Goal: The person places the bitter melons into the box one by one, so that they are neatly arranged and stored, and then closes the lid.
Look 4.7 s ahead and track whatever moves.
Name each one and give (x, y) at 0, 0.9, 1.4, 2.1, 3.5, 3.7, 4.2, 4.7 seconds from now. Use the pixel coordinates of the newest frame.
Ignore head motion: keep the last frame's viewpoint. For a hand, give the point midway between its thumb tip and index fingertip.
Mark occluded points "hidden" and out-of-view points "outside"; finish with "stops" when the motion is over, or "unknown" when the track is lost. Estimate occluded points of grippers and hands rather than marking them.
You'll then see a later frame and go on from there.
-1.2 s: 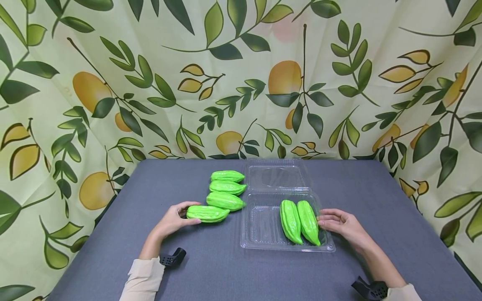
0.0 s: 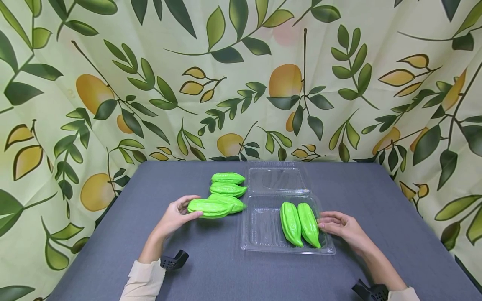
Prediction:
green bitter melon: (209, 208) (215, 208) (220, 208) (236, 207) (254, 208) (255, 207) (259, 209) (265, 211)
left hand: (202, 207) (206, 210) (212, 207) (227, 202) (248, 197) (250, 196) (255, 196) (262, 197)

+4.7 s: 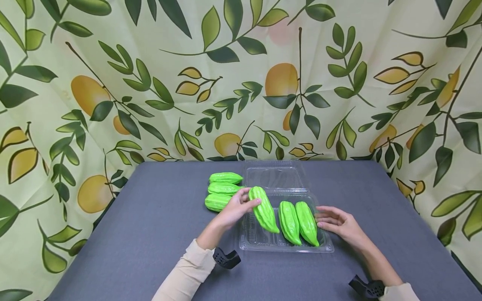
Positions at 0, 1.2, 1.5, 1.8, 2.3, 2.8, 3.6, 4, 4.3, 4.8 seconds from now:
green bitter melon: (263, 210) (271, 217) (271, 219) (272, 220) stops
left hand: (260, 196) (274, 206) (275, 208) (275, 211) (275, 212) (272, 212) (266, 209) (257, 204) (246, 200) (231, 200)

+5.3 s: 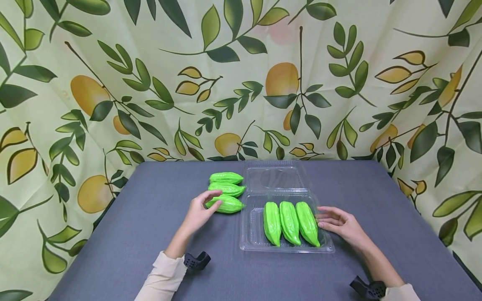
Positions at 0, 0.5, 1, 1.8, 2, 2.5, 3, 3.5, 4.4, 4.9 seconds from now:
green bitter melon: (225, 204) (225, 204) (225, 203) (227, 204) (226, 204) (226, 204) (226, 205) (226, 204) (218, 200) (220, 196)
left hand: (223, 199) (218, 200) (218, 201) (219, 205) (219, 206) (219, 206) (219, 207) (218, 207) (209, 202) (209, 198)

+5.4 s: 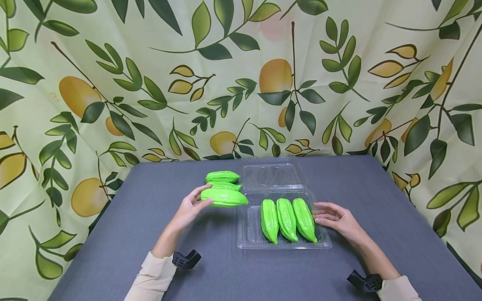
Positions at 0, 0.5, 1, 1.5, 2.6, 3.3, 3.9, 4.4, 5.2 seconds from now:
green bitter melon: (224, 197) (237, 201) (244, 205) (248, 208) (253, 214) stops
left hand: (213, 194) (228, 193) (239, 191) (243, 191) (253, 199) (246, 197) (230, 191) (219, 186) (215, 187)

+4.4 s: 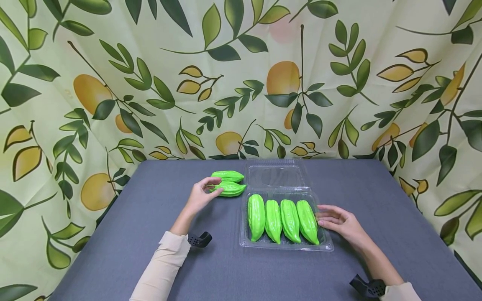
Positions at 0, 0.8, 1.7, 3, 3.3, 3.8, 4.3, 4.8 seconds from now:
green bitter melon: (227, 189) (228, 189) (227, 190) (224, 188) (225, 188) (230, 191) (236, 192) (243, 193)
left hand: (224, 186) (219, 186) (220, 191) (214, 189) (216, 189) (221, 190) (226, 191) (231, 190)

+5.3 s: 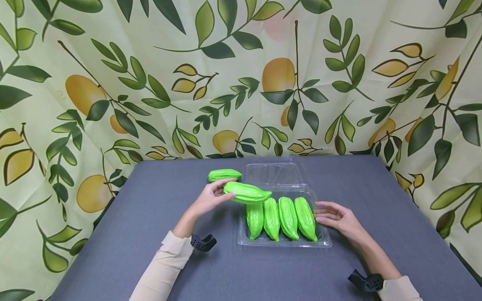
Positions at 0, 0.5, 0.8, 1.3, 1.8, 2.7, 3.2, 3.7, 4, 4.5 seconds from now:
green bitter melon: (246, 193) (252, 191) (256, 190) (264, 186) (276, 188) (290, 198) (295, 202) (298, 206) (300, 208) (301, 210)
left hand: (237, 188) (243, 185) (247, 183) (255, 177) (267, 178) (283, 183) (291, 185) (296, 187) (299, 190) (301, 191)

